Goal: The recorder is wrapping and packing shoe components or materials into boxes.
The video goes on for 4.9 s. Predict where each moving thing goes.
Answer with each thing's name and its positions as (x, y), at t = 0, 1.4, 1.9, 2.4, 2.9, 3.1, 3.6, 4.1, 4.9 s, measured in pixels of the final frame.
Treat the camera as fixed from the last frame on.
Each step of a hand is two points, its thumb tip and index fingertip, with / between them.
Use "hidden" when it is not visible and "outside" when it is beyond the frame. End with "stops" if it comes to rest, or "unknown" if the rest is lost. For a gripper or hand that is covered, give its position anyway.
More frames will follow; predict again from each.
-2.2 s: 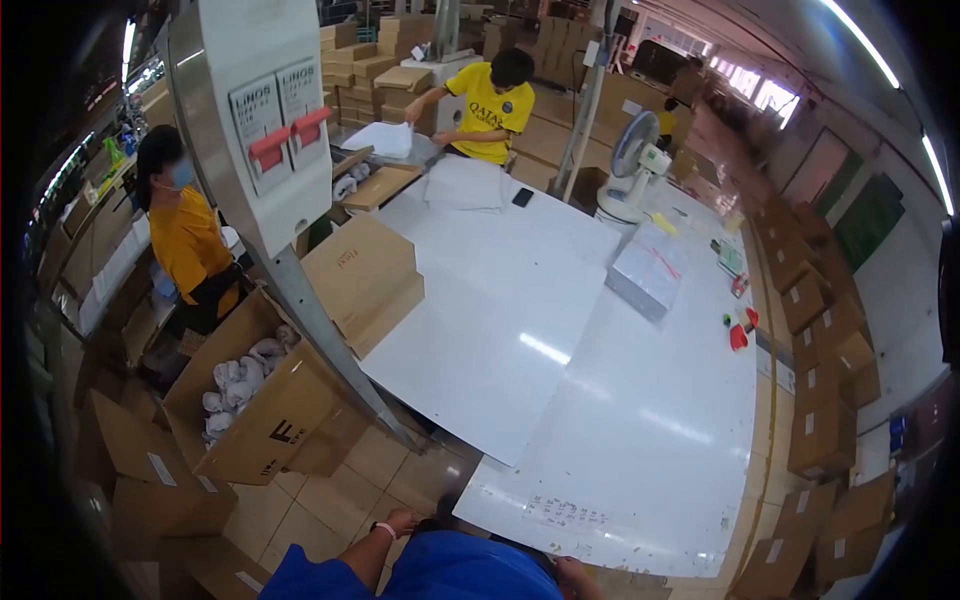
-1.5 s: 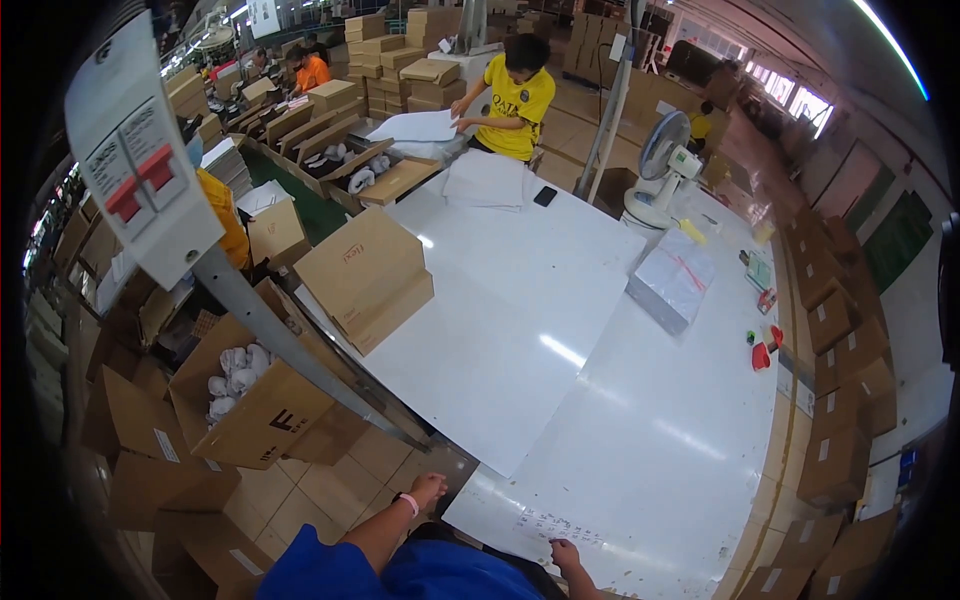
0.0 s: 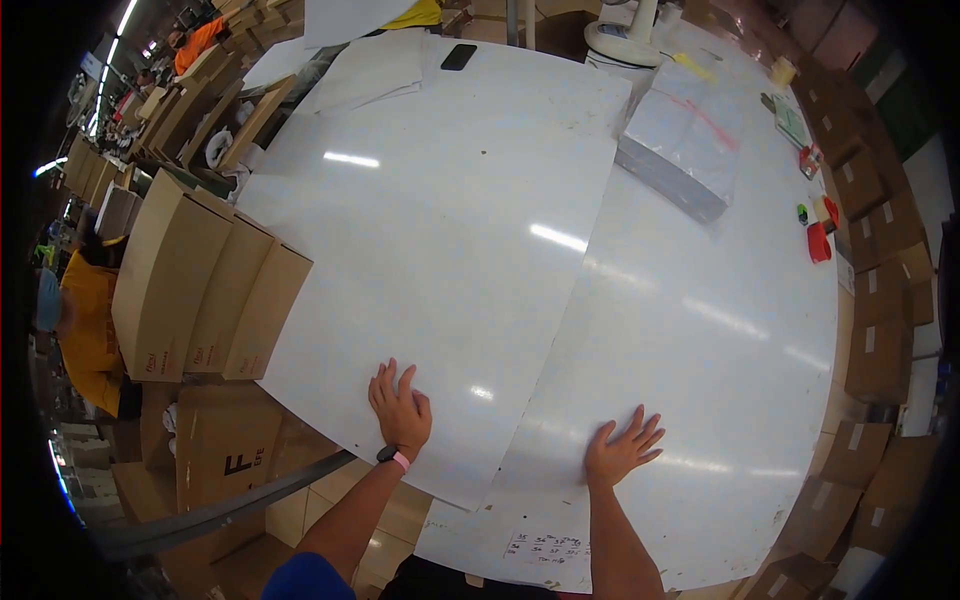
stack of bluish-white paper sheets: hidden (458, 265) (493, 289) (639, 358) (709, 436) (708, 449) (715, 460) stops
left hand: (414, 394)/(410, 368) (386, 307)/(393, 311) (460, 365)/(454, 359) (617, 412)/(605, 405) (684, 511)/(679, 503) (689, 531)/(685, 528) (656, 551)/(662, 546) (644, 532)/(647, 523) (642, 509)/(639, 506)
right hand: (614, 427)/(646, 408) (612, 427)/(643, 409) (603, 422)/(636, 405) (606, 451)/(628, 434) (697, 570)/(714, 567) (691, 567)/(709, 566) (696, 572)/(713, 570) (704, 579)/(720, 578) (710, 552)/(720, 555)

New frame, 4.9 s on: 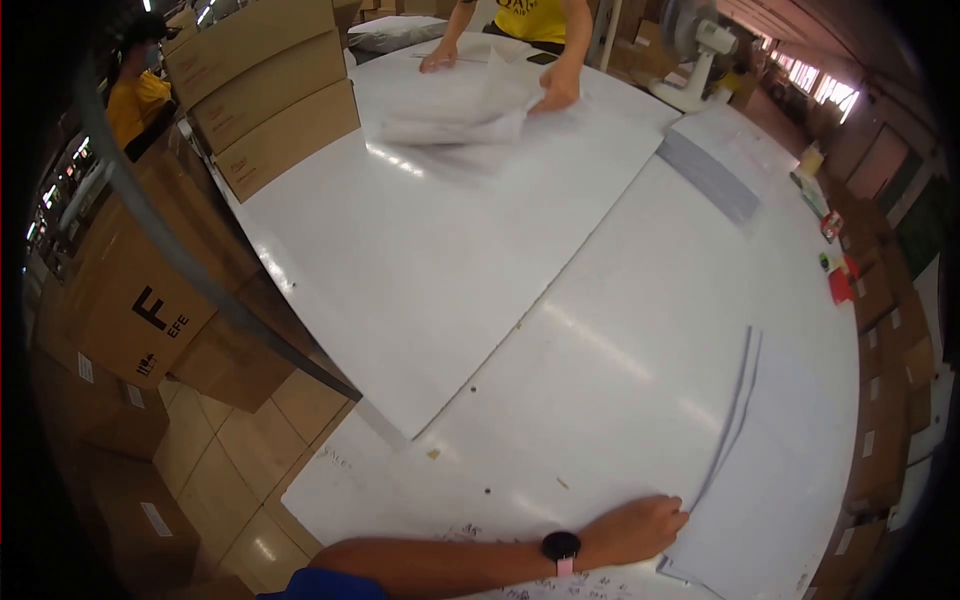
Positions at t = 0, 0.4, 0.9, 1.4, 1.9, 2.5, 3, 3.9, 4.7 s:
stack of white tissue paper: (453, 112) (453, 112) (495, 235) (493, 216) (490, 220) (549, 384) (551, 474) (563, 480) (563, 480)
left hand: (665, 540)/(660, 535) (682, 525)/(678, 525) (543, 226)/(549, 178) (496, 354)/(521, 275) (517, 287)/(537, 263) (555, 495)/(587, 473) (556, 586)/(598, 565) (511, 545)/(522, 505) (503, 545)/(515, 505)
right hand: outside outside outside outside outside outside (744, 531)/(769, 512) (779, 367)/(795, 352) (776, 364)/(788, 350)

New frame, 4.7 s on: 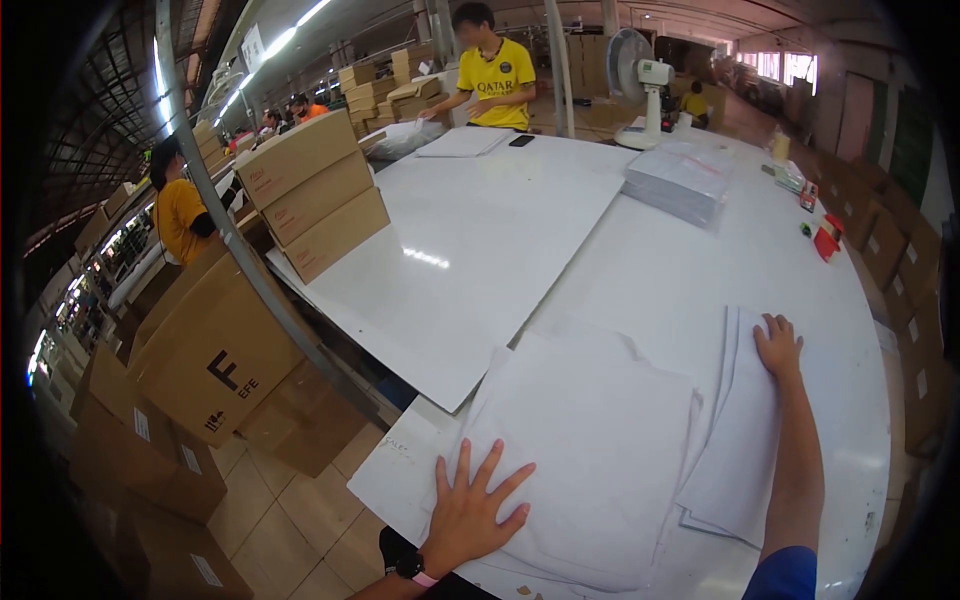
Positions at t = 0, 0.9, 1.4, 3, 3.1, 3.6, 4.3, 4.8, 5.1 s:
crumpled white tissue paper wad: hidden hidden hidden (527, 482) (528, 482) (578, 501) (540, 515) (574, 471) (579, 481)
left hand: (528, 508)/(532, 468) (485, 446)/(475, 421) (504, 453)/(493, 419) (483, 505)/(493, 476) (487, 505)/(496, 474) (540, 538)/(547, 494) (524, 511)/(539, 490) (502, 507)/(554, 484) (515, 485)/(553, 470)
right hand: (757, 332)/(768, 319) (766, 409)/(785, 377) (631, 529)/(668, 478) (764, 551)/(787, 528) (766, 549)/(787, 526) outside/(517, 572) (783, 549)/(794, 531) (515, 588)/(521, 542) (547, 590)/(592, 517)

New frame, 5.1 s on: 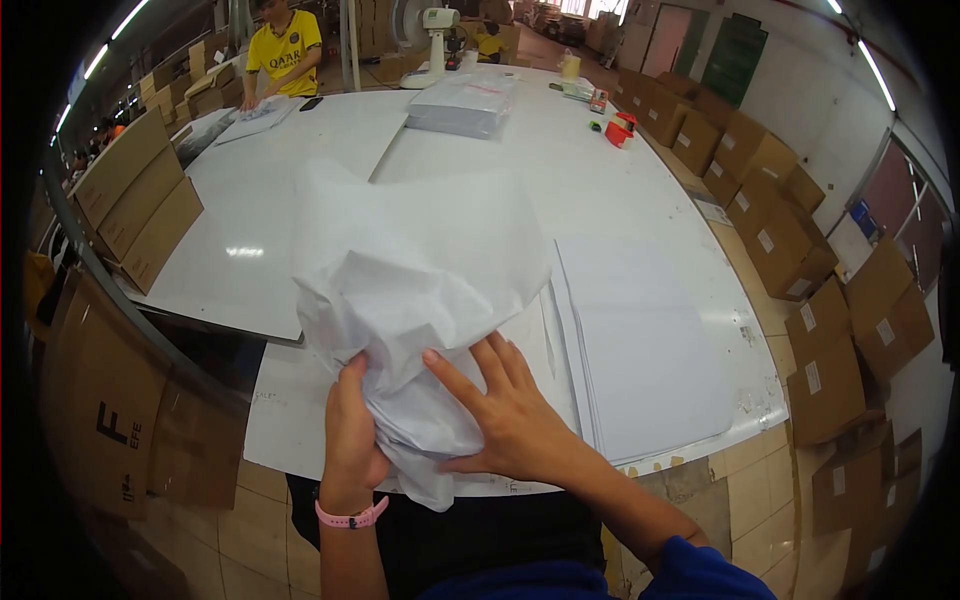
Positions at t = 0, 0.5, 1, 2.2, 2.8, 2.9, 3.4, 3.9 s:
crumpled white tissue paper wad: (413, 330) (405, 322) (448, 335) (445, 368) (432, 357) (433, 363) (435, 363) (435, 370)
left hand: (360, 352)/(391, 338) (383, 379)/(370, 333) (387, 336)/(398, 313) (433, 439)/(423, 420) (438, 398)/(431, 367) (429, 392)/(422, 368) (425, 395)/(426, 387) (415, 448)/(412, 437)
right hand: (447, 456)/(432, 346) (419, 382)/(429, 336) (465, 393)/(453, 333) (487, 414)/(466, 378) (475, 404)/(443, 381) (471, 414)/(438, 376) (444, 421)/(428, 372) (446, 409)/(438, 377)

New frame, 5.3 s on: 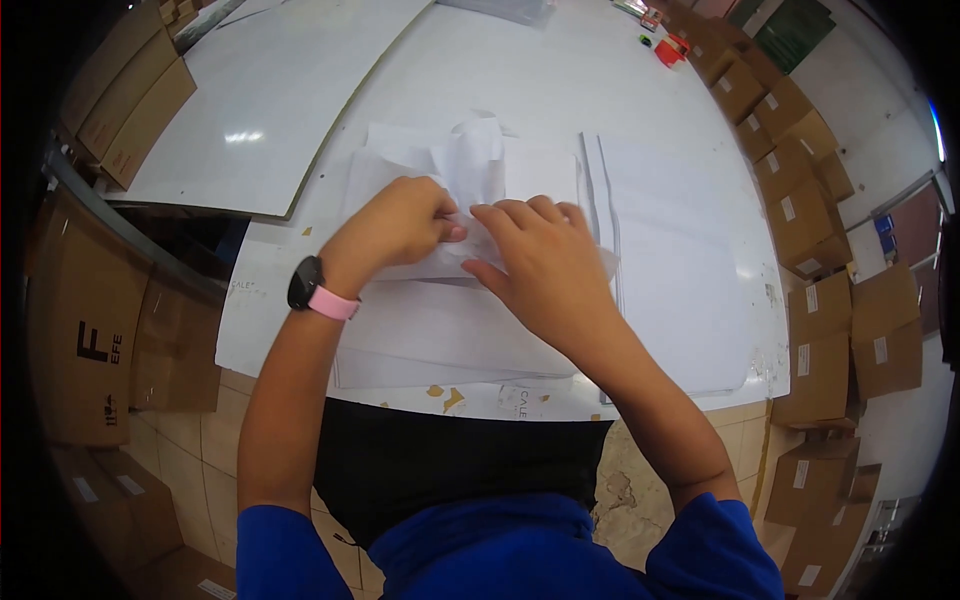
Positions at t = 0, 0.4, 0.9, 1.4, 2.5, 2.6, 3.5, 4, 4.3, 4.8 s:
crumpled white tissue paper wad: (468, 225) (470, 216) (462, 211) (456, 198) (456, 202) (456, 200) (478, 202) (475, 201) (472, 194) (465, 176)
left hand: (449, 231)/(441, 228) (478, 270)/(491, 217) (468, 246)/(471, 204) (468, 210)/(465, 204) (475, 227)/(475, 190) (474, 222)/(474, 187) (477, 203)/(471, 189) (483, 202)/(475, 189) (473, 198)/(474, 188) (463, 243)/(462, 212)
right hand: (475, 253)/(483, 214) (491, 218)/(503, 208) (447, 165)/(474, 181) (488, 197)/(484, 173) (449, 149)/(463, 184) (457, 153)/(472, 181) (499, 181)/(511, 202) (489, 214)/(491, 190) (490, 182)/(484, 154) (477, 197)/(483, 160)

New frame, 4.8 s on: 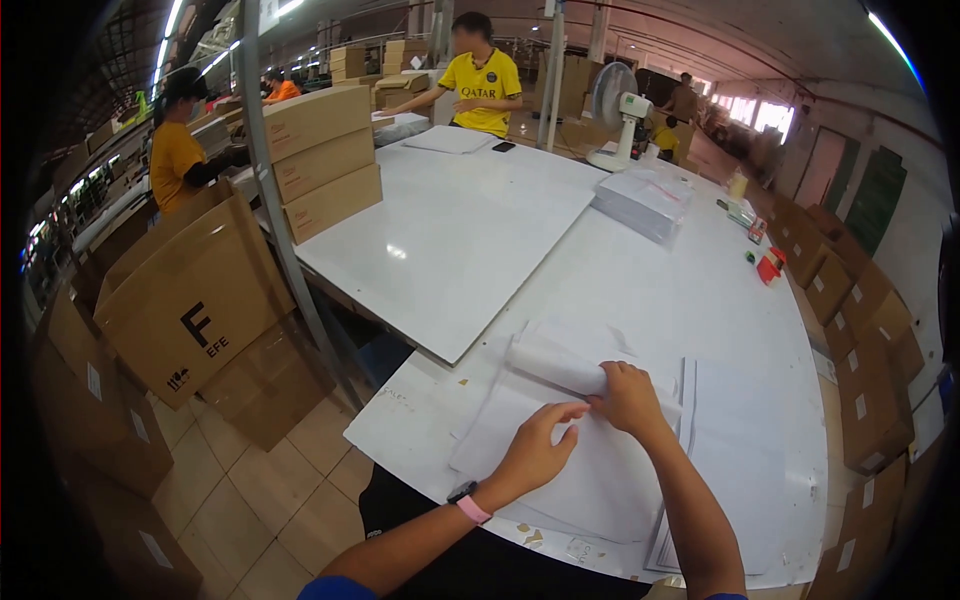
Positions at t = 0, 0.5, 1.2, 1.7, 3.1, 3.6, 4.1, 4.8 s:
crumpled white tissue paper wad: (588, 379) (512, 445) (480, 483) (518, 478) (514, 544) (517, 509) (525, 519) (513, 523)
left hand: (579, 431)/(584, 409) (532, 458)/(529, 416) (485, 440)/(510, 449) (512, 487)/(534, 485) (521, 525)/(538, 503) (532, 526)/(512, 471) (513, 550)/(509, 492) (513, 544)/(518, 490)
right hand: (592, 398)/(604, 370) (515, 492)/(526, 457) (486, 560)/(450, 551) (502, 539)/(495, 494) (527, 541)/(509, 507) (520, 530)/(538, 480) (539, 539)/(564, 483) (516, 547)/(526, 495)

